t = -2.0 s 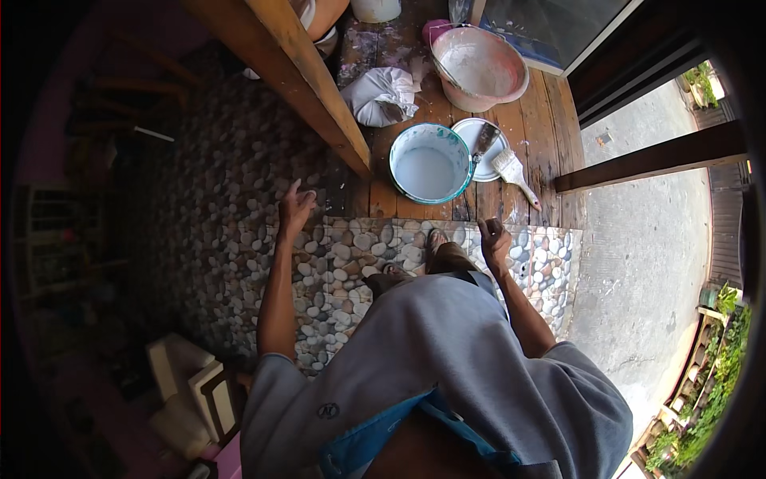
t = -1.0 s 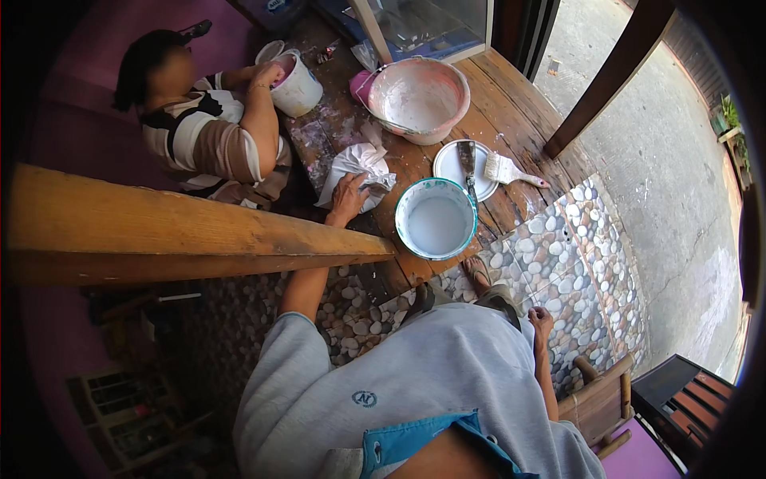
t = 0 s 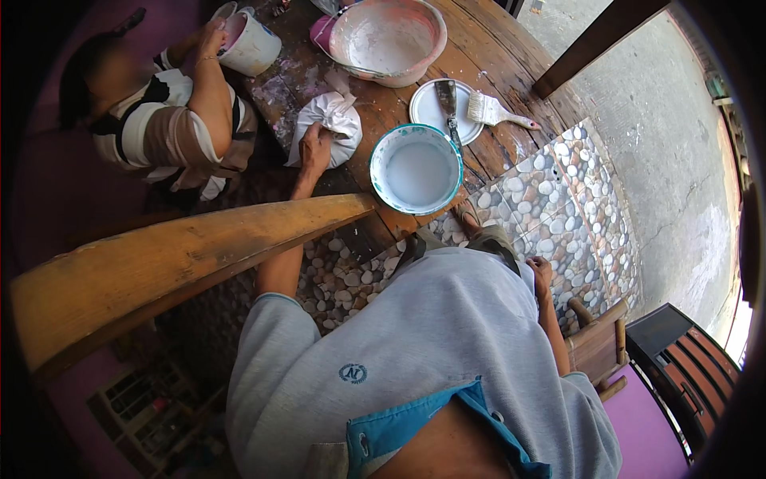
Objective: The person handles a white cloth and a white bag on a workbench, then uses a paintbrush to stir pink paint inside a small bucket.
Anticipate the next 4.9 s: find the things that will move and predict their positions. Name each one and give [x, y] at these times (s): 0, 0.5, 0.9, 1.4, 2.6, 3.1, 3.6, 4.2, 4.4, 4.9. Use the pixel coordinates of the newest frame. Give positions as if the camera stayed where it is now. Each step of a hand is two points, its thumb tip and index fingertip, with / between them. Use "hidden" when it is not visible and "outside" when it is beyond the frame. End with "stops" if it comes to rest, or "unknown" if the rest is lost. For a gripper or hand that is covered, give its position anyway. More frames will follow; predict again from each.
white cloth bag: [330, 127] [324, 138] [310, 176] [311, 282] [458, 313] [486, 293] [504, 265] [546, 199] [544, 171] [534, 124]
white paintbrush: [496, 113] [496, 113] [496, 113] [496, 113] [483, 103] [492, 77] stops
round white bucket lid: [446, 113] [446, 113] [446, 113] [446, 113] [446, 113] [446, 113] [446, 110] [452, 93] stops
left hand: [329, 130]/[327, 125] [285, 143]/[292, 144] [260, 200]/[262, 199] [270, 300]/[270, 301] [426, 350]/[420, 348] [460, 340]/[448, 336] [478, 312]/[473, 307] [520, 220]/[516, 210] [531, 169]/[536, 168] [541, 116]/[529, 109]
right hand: [528, 260]/[529, 261] [534, 229]/[532, 231] [476, 203]/[475, 198] [437, 187]/[431, 184] [506, 105]/[497, 93] [482, 145]/[470, 133] [477, 142]/[464, 135] [529, 149]/[511, 133] [550, 194]/[526, 142] [525, 146]/[526, 113]

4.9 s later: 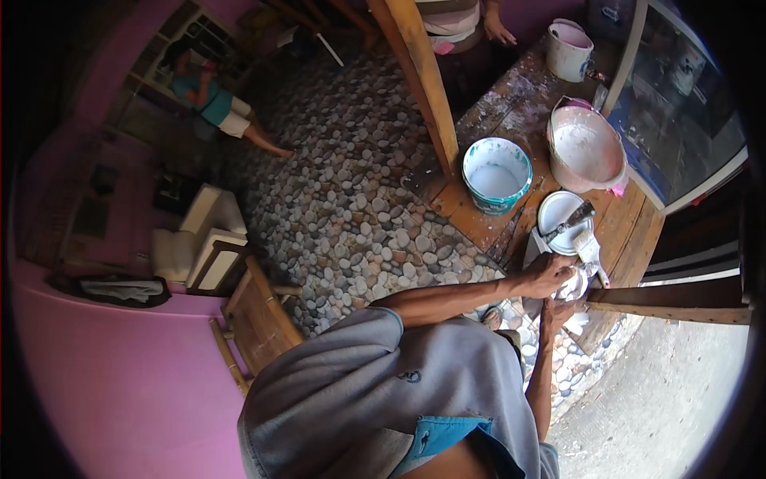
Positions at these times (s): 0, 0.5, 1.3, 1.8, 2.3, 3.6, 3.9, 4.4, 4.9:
left hand: [573, 271]/[575, 264] [559, 283]/[553, 272] [525, 297]/[546, 260] [529, 287]/[541, 260] [529, 284]/[536, 260] [539, 291]/[549, 264] [541, 294]/[556, 263] [545, 289]/[560, 261] [555, 280]/[565, 262]
right hand: [544, 288]/[572, 285] [543, 289]/[563, 280] [546, 287]/[563, 280] [530, 303]/[572, 287] [543, 297]/[570, 282] [547, 294]/[572, 281] [542, 293]/[575, 277] [547, 291]/[571, 269] [557, 277]/[569, 266]

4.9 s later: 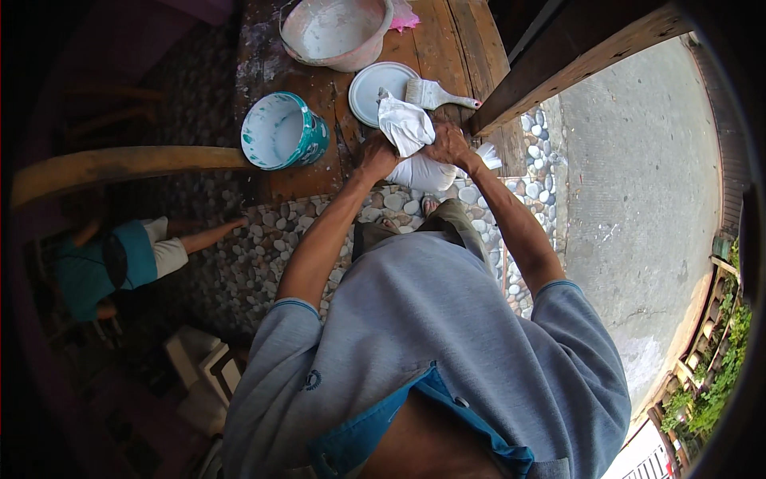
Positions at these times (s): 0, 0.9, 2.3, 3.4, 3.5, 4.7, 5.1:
white cloth bag: [412, 139] [416, 140] [422, 140] [378, 156] [373, 157] [332, 192] [328, 190]
left hand: [417, 152]/[412, 129] [422, 164]/[402, 149] [424, 167]/[403, 143] [381, 151]/[392, 147] [375, 154]/[387, 149] [311, 142]/[321, 149] [304, 137]/[314, 146]
right hand: [419, 146]/[423, 125] [408, 166]/[432, 135] [418, 157]/[412, 147] [378, 169]/[394, 159] [374, 170]/[391, 157] [325, 186]/[336, 180] [320, 186]/[335, 181]

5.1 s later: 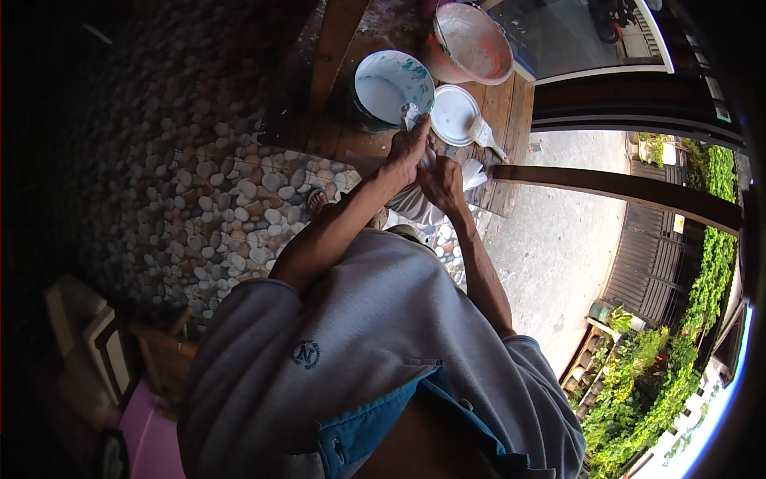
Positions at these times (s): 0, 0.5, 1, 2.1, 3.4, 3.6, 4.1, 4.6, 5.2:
white cloth bag: [421, 174] [416, 170] [417, 170] [413, 175] [410, 171] [410, 170] [410, 171] [413, 166] [380, 148]
left hand: [428, 116]/[430, 129] [418, 112]/[418, 119] [418, 112]/[421, 123] [402, 111]/[412, 121] [402, 121]/[408, 129] [395, 122]/[404, 129] [404, 124]/[410, 128] [408, 124]/[410, 133] [381, 116]/[371, 119]
right hand: [417, 167]/[429, 168] [414, 161]/[426, 167] [415, 161]/[424, 164] [411, 156]/[416, 158] [400, 159]/[410, 165] [401, 164]/[410, 167] [407, 176]/[415, 174] [407, 169]/[411, 166] [363, 169]/[369, 164]

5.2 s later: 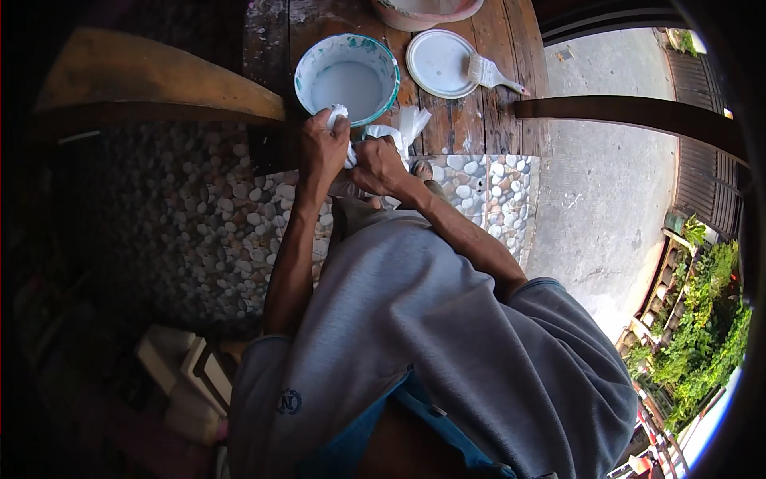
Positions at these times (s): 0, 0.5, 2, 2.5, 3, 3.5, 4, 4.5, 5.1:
white cloth bag: [361, 146] [373, 143] [469, 119] [467, 124] [463, 127] [467, 130] [469, 133] [424, 213] [253, 282]
left hand: [345, 117]/[338, 122] [349, 129]/[339, 125] [482, 89]/[464, 98] [471, 115]/[458, 116] [458, 113]/[444, 122] [450, 115]/[442, 118] [451, 130]/[444, 136] [385, 203]/[381, 206] [221, 283]/[226, 279]
right hand: [355, 173]/[361, 164] [336, 175]/[344, 160] [451, 127]/[463, 115] [453, 132]/[461, 114] [462, 128]/[459, 115] [484, 126]/[478, 119] [482, 134]/[479, 125] [443, 194]/[437, 187] [260, 269]/[258, 265]

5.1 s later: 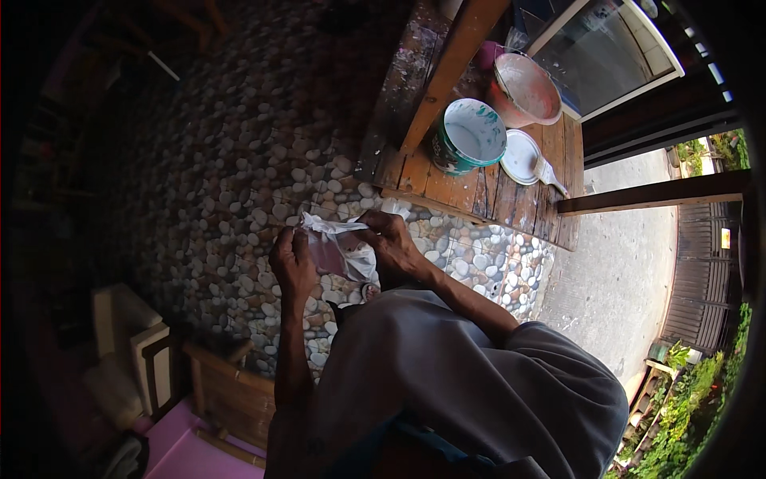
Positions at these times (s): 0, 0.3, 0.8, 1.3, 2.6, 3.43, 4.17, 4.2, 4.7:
white cloth bag: [337, 247] [282, 192] [292, 89] [373, 46] [437, 88] stops
left hand: [300, 232]/[303, 234] [249, 187]/[254, 189] [276, 70]/[274, 79] [379, 22]/[372, 25] [407, 75]/[452, 78] [424, 80]/[445, 75] [417, 80]/[453, 80] [417, 81]/[453, 80] [425, 78]/[446, 77]
right hand: [359, 234]/[356, 231] [292, 184]/[294, 182] [306, 85]/[309, 87] [390, 52]/[387, 59] [406, 88]/[445, 97] [427, 91]/[451, 101] [424, 88]/[451, 96] [424, 87]/[452, 95] [426, 85]/[441, 95]

